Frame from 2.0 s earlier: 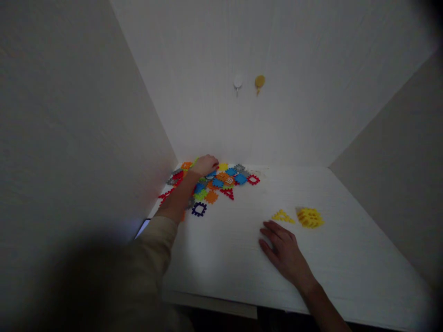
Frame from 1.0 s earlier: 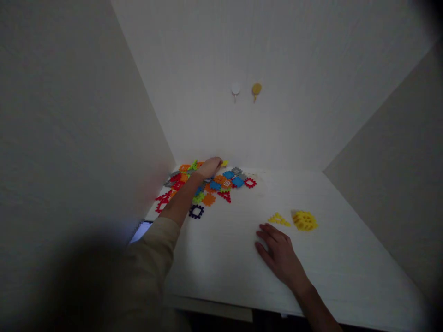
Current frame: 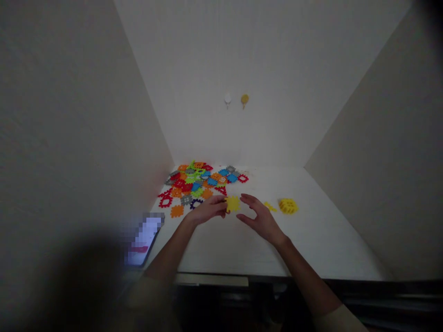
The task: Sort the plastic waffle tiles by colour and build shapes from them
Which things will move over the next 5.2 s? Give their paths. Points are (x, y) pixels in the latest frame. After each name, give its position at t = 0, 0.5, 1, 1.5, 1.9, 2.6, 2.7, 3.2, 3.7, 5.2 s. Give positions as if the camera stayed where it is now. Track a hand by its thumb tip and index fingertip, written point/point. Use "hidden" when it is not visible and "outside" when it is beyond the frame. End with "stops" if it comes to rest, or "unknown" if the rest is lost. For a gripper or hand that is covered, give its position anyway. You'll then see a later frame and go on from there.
solid yellow square tile: (233, 204) (250, 218) (290, 223) stops
left hand: (229, 207)/(231, 207) (247, 228)/(248, 212) (290, 231)/(289, 218) (294, 230)/(291, 223) (295, 230)/(290, 222) (256, 235)/(254, 223) (246, 235)/(243, 217) (238, 236)/(233, 218) (238, 237)/(233, 218) (201, 174)/(202, 175)
right hand: (240, 216)/(240, 200) (256, 228)/(255, 217) (298, 230)/(294, 223) (299, 228)/(293, 223) (299, 228)/(294, 223) (270, 241)/(267, 230) (258, 238)/(255, 225) (245, 234)/(244, 220) stops

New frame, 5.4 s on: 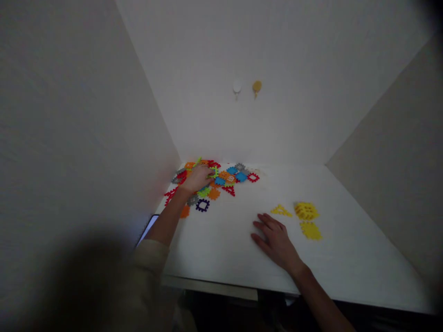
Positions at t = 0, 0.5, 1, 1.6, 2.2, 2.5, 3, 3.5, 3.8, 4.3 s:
green square frame tile: (213, 173) (253, 210) (257, 208) stops
green square frame tile: hidden hidden hidden hidden (227, 194) (227, 195) (230, 196) (235, 200) (235, 198) (239, 198)
red triangle tile: (230, 190) (230, 190) (230, 190) (230, 190) (230, 206) (224, 206) stops
left hand: (213, 179)/(214, 178) (254, 219)/(256, 205) (259, 217)/(259, 204) (232, 194)/(234, 192) (229, 210)/(230, 205) (229, 207)/(227, 199) (228, 201)/(225, 195) (232, 209)/(231, 194) (231, 204)/(227, 192) (223, 201)/(228, 198)
right hand: (256, 237)/(254, 225) (257, 218)/(255, 206) (262, 217)/(260, 213) (259, 248)/(256, 240) (259, 248)/(256, 241) (255, 242)/(252, 234) (247, 239)/(245, 233) (242, 200)/(242, 193) (240, 196)/(238, 194) (244, 195)/(243, 193)

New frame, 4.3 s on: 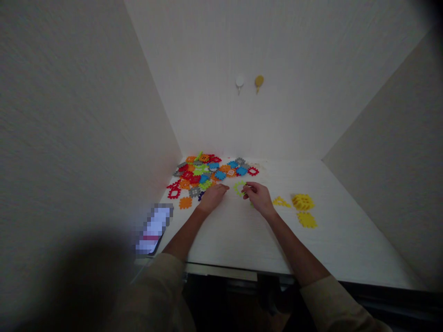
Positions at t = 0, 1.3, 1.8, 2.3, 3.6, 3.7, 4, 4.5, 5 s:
green square frame tile: (240, 189) (260, 195) (258, 199) stops
green perforated square tile: (205, 185) (205, 185) (205, 185) (205, 185) (211, 186) (207, 185) (205, 183) (207, 185) (241, 198)
left hand: (225, 192)/(229, 190) (255, 203)/(256, 191) (252, 206)/(254, 195) (253, 208)/(254, 197) (220, 191)/(217, 186) (211, 188)/(206, 184) (208, 188)/(203, 184) (209, 190)/(203, 183) (239, 206)/(237, 195)
right hand: (244, 186)/(244, 185) (265, 199)/(264, 191) (261, 207)/(263, 197) (260, 207)/(263, 198) (266, 222)/(265, 213) (265, 225)/(263, 216) stops

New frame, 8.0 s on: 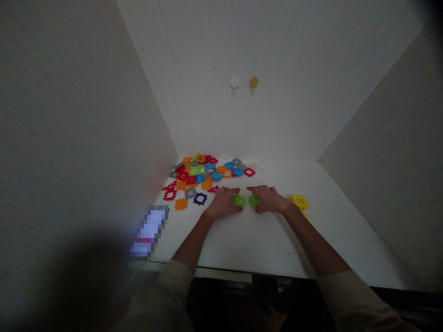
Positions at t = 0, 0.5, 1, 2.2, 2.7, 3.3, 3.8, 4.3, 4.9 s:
green square frame tile: (198, 170) (201, 170) (201, 172) (195, 168) (199, 162) (247, 212) (250, 233) (257, 220) (258, 198)
left hand: (242, 210)/(241, 192) (201, 172)/(203, 173) (199, 173)/(202, 173) (194, 164)/(195, 164) (196, 161)/(198, 161) (252, 211)/(255, 203) (257, 236)/(257, 219) (257, 236)/(257, 206) (253, 206)/(252, 191)
right hand: (259, 210)/(249, 189) (251, 244)/(247, 233) (250, 243)/(248, 233) (251, 240)/(248, 232) (252, 236)/(249, 228) (255, 221)/(253, 206) (258, 242)/(254, 232) (265, 228)/(264, 221) (263, 206)/(262, 201)

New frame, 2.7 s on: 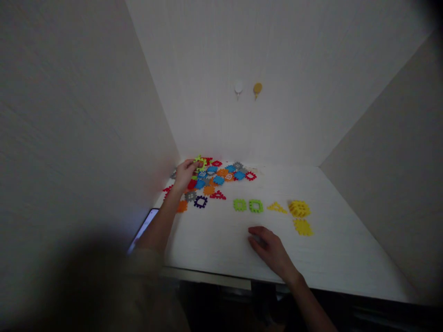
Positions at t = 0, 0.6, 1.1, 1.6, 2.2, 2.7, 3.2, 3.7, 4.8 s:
green square frame tile: (201, 164) (248, 216) (250, 237) (258, 224) (259, 202) stops
left hand: (198, 163)/(200, 163) (253, 215)/(256, 207) (257, 240)/(258, 223) (258, 241)/(258, 210) (254, 210)/(253, 195) stops
right hand: (252, 240)/(249, 233) (256, 225)/(254, 210) (258, 247)/(255, 237) (266, 232)/(265, 226) (264, 211)/(263, 205) stops

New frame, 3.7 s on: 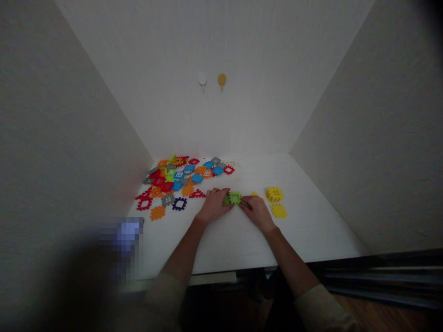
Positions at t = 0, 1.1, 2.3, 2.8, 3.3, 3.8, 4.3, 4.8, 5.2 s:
left hand: (232, 205)/(231, 190) (234, 206)/(233, 189) (200, 219)/(199, 209) (191, 210)/(191, 203) (171, 186)/(172, 186) (169, 182)/(166, 183) (174, 184)/(169, 184) (171, 186)/(166, 182) (174, 184)/(170, 175)
right hand: (240, 205)/(240, 201) (242, 205)/(242, 200) (244, 228)/(243, 219) stops

